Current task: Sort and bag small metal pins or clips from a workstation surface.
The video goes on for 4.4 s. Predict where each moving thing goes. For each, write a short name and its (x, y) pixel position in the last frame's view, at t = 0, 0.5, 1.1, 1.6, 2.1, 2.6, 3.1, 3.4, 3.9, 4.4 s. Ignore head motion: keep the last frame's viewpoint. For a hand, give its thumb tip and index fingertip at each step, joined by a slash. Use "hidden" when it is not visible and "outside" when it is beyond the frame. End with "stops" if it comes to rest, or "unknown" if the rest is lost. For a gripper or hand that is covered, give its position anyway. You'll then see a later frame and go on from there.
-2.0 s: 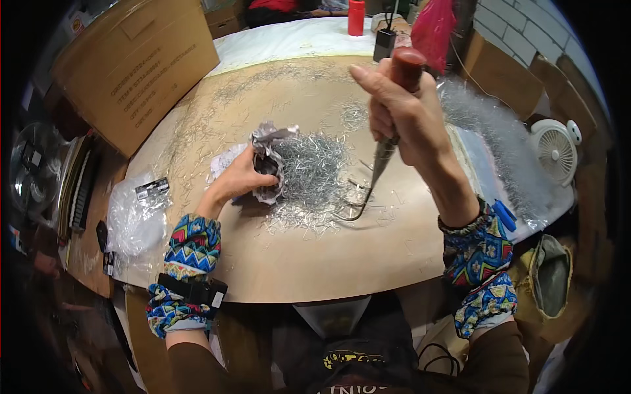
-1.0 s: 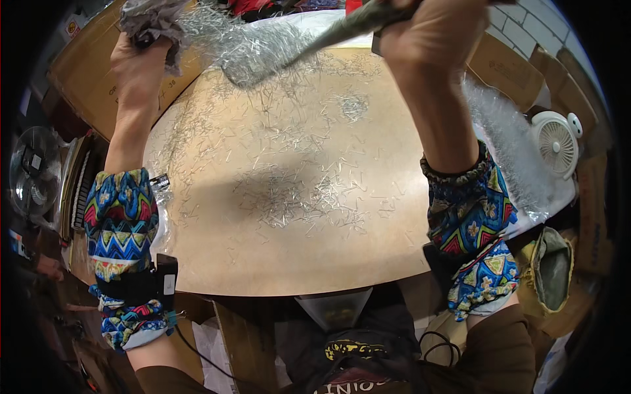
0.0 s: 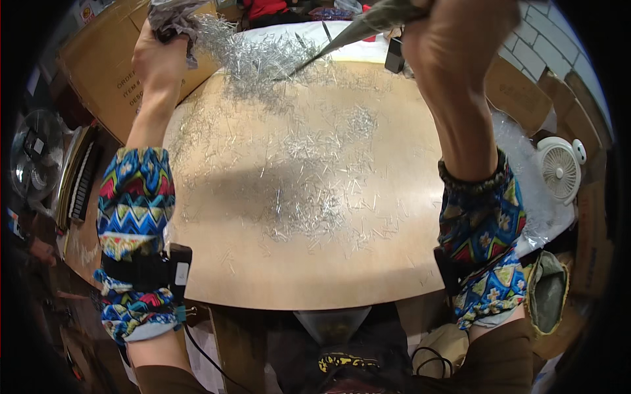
hand rake with red-tipped handle: (363, 28) (345, 51) (353, 30) (348, 55) (359, 56) (343, 82) (338, 97) stops
crumpled newspaper packet of metal hooks: (185, 25) (180, 32) (216, 35) (230, 40) (251, 67) (260, 97) (251, 102) stops
left hand: (176, 32)/(170, 15) (189, 31)/(181, 23) (206, 43)/(203, 29) (216, 47)/(214, 27) (245, 71)/(245, 52) (262, 111)/(231, 89) (276, 211)/(275, 185) (267, 286)/(233, 254) (185, 247)/(169, 238) (209, 258)/(194, 243)
right hand: outside outside outside outside outside/(409, 9) (370, 59)/(370, 68) (348, 191)/(340, 173) (375, 285)/(368, 247) (344, 290)/(332, 266) (317, 308)/(302, 291)

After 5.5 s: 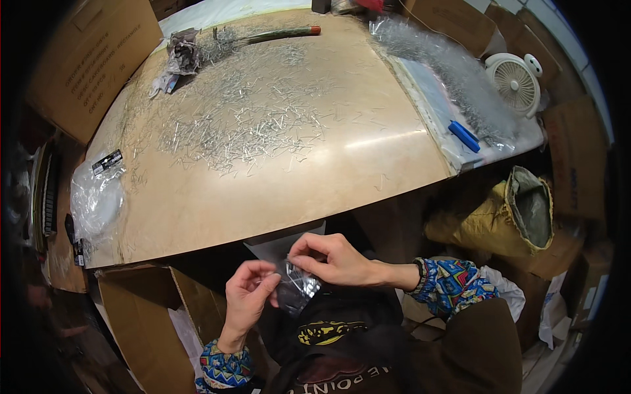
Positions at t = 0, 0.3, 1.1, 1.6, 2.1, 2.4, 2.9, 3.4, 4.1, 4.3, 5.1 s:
small clear plastic bag: (296, 286) (306, 307) (291, 293) (298, 291) (298, 290) (301, 290) (303, 290) (305, 287) hidden hidden (307, 285)
small pile of metal hooks: hidden hidden hidden (289, 181) (287, 179) (282, 176) (285, 176) (275, 166) (275, 166) (275, 166) (285, 174)
left hand: (273, 275)/(273, 272) (287, 297)/(288, 295) (280, 286)/(275, 276) (279, 284)/(282, 280) (280, 282)/(290, 279) (281, 281)/(293, 276) (280, 279)/(302, 273) (289, 279)/(305, 272) (309, 277)/(319, 266) (309, 276)/(318, 266) (309, 291)/(310, 272)
right hand: (295, 266)/(287, 246) (307, 291)/(306, 285) (302, 169)/(302, 148) (343, 141)/(337, 129) (292, 174)/(284, 153) (289, 167)/(286, 145) (311, 157)/(305, 143) (281, 129)/(288, 125) (140, 229)/(143, 223) (154, 230)/(147, 222) (236, 223)/(226, 194)

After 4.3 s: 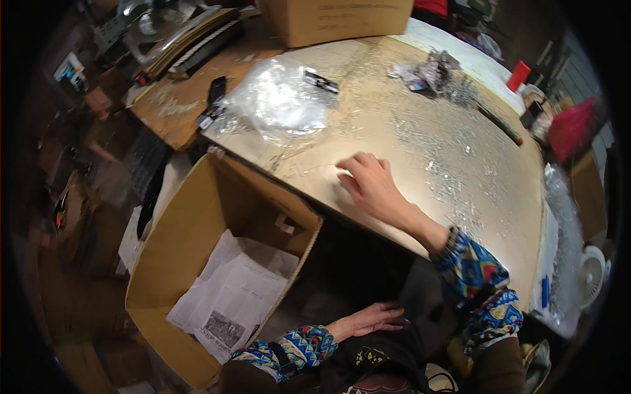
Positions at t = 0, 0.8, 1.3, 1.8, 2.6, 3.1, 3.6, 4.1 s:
small clear plastic bag: hidden (398, 316) (400, 314) (389, 313) (390, 315) (393, 320) (433, 309) (547, 284)
small pile of metal hooks: (463, 212) (468, 233) (450, 252) (435, 260) (419, 306) (391, 316) hidden hidden
left hand: (399, 311)/(407, 308) (390, 322)/(398, 308) (390, 320)/(398, 306) (380, 315)/(387, 312) (383, 317)/(389, 313) (387, 325)/(394, 319) (407, 319)/(412, 313) (474, 326)/(495, 308)
right hand: (343, 179)/(341, 167) (412, 236)/(419, 209) (474, 235)/(478, 217) (434, 251)/(447, 228) (421, 299)/(426, 281) (406, 320)/(409, 303) (433, 290)/(437, 291) (553, 280)/(549, 281)

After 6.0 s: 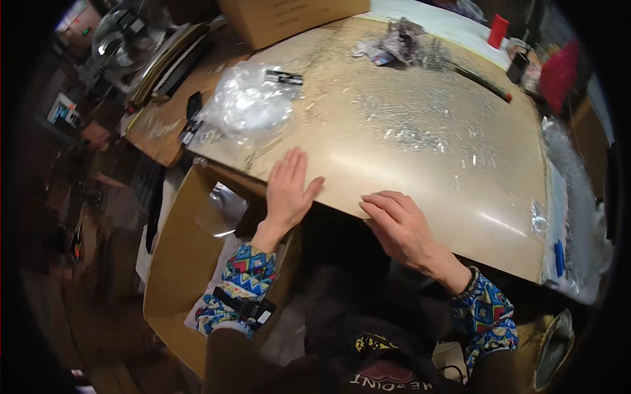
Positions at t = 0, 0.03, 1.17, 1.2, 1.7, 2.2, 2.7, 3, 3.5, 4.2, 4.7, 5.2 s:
small clear plastic bag: hidden hidden (394, 296) (395, 298) (391, 317) (391, 300) (390, 293) (387, 291) (389, 295) (388, 299) (384, 295) (386, 302)
small pile of metal hooks: hidden hidden hidden hidden hidden hidden (427, 151) (448, 175) (439, 184) (404, 281) (383, 292) hidden
left hand: (319, 180)/(302, 154) (317, 179)/(303, 155) (385, 271)/(386, 271) (386, 275)/(387, 275) (378, 291)/(369, 304) (373, 290)/(373, 287) (375, 277)/(374, 269) (376, 276)/(374, 267) (379, 279)/(389, 273) (385, 304)/(395, 294) (384, 306)/(393, 295) (383, 311)/(395, 302)
right hand: (371, 225)/(365, 205) (371, 226)/(365, 207) (401, 278)/(397, 276) (402, 283)/(399, 284) (404, 308)/(403, 313) (411, 302)/(409, 298) (412, 164)/(416, 150) (450, 193)/(452, 177) (447, 182)/(450, 159) (419, 273)/(415, 262) (403, 302)/(402, 292) (402, 293)/(399, 286)

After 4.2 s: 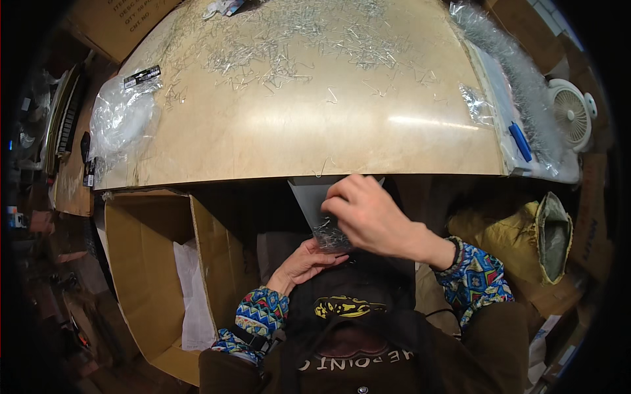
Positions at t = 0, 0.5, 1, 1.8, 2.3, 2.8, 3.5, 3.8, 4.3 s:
small clear plastic bag: (333, 251) (328, 249) (335, 254) (326, 220) (446, 123) (478, 109) stops
small clear plastic bag: hidden hidden hidden hidden hidden hidden (252, 177) (282, 233) (332, 249)
left hand: (335, 256)/(342, 242) (335, 259)/(340, 243) (336, 265)/(347, 249) (326, 234)/(332, 207) (343, 195)/(352, 167) (180, 121)/(177, 126) (249, 191)/(248, 178) (267, 216)/(268, 207) (310, 243)/(309, 245)
right hand: (344, 217)/(331, 207) (347, 251)/(341, 241) (338, 244)/(332, 237) (329, 231)/(321, 182) (464, 107)/(466, 116) (490, 94)/(490, 85) (267, 196)/(248, 176) (286, 216)/(280, 205) (348, 245)/(350, 243)

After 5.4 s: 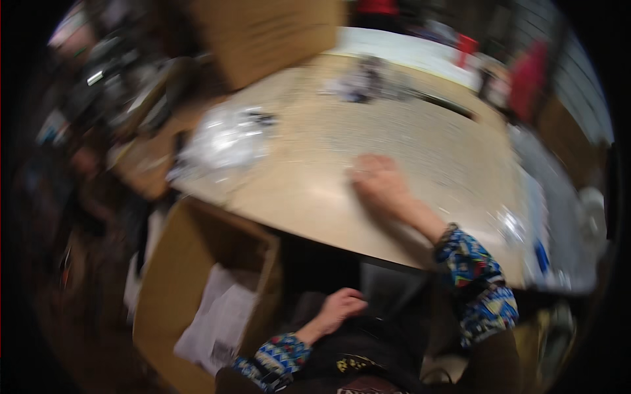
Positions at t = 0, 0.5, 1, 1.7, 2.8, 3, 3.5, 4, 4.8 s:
small clear plastic bag: hidden hidden hidden hidden (372, 326) (371, 327) (369, 319) (371, 317) (380, 297)
small pile of metal hooks: hidden hidden hidden hidden (417, 213) (418, 215) (384, 302) (374, 314) hidden
left hand: (363, 304)/(362, 296) (372, 292)/(372, 289) (371, 299)/(372, 292) (371, 300)/(373, 294) (353, 300)/(366, 301) (361, 299)/(376, 300) (365, 320)/(373, 316) (372, 326)/(378, 315) (384, 303)/(391, 296)
right hand: (365, 181)/(359, 170) (418, 188)/(416, 174) (441, 205)/(438, 189) (437, 199)/(435, 184) (430, 187)/(426, 178) (410, 199)/(411, 176) (386, 271)/(400, 246) (385, 311)/(385, 303) (399, 273)/(398, 265)

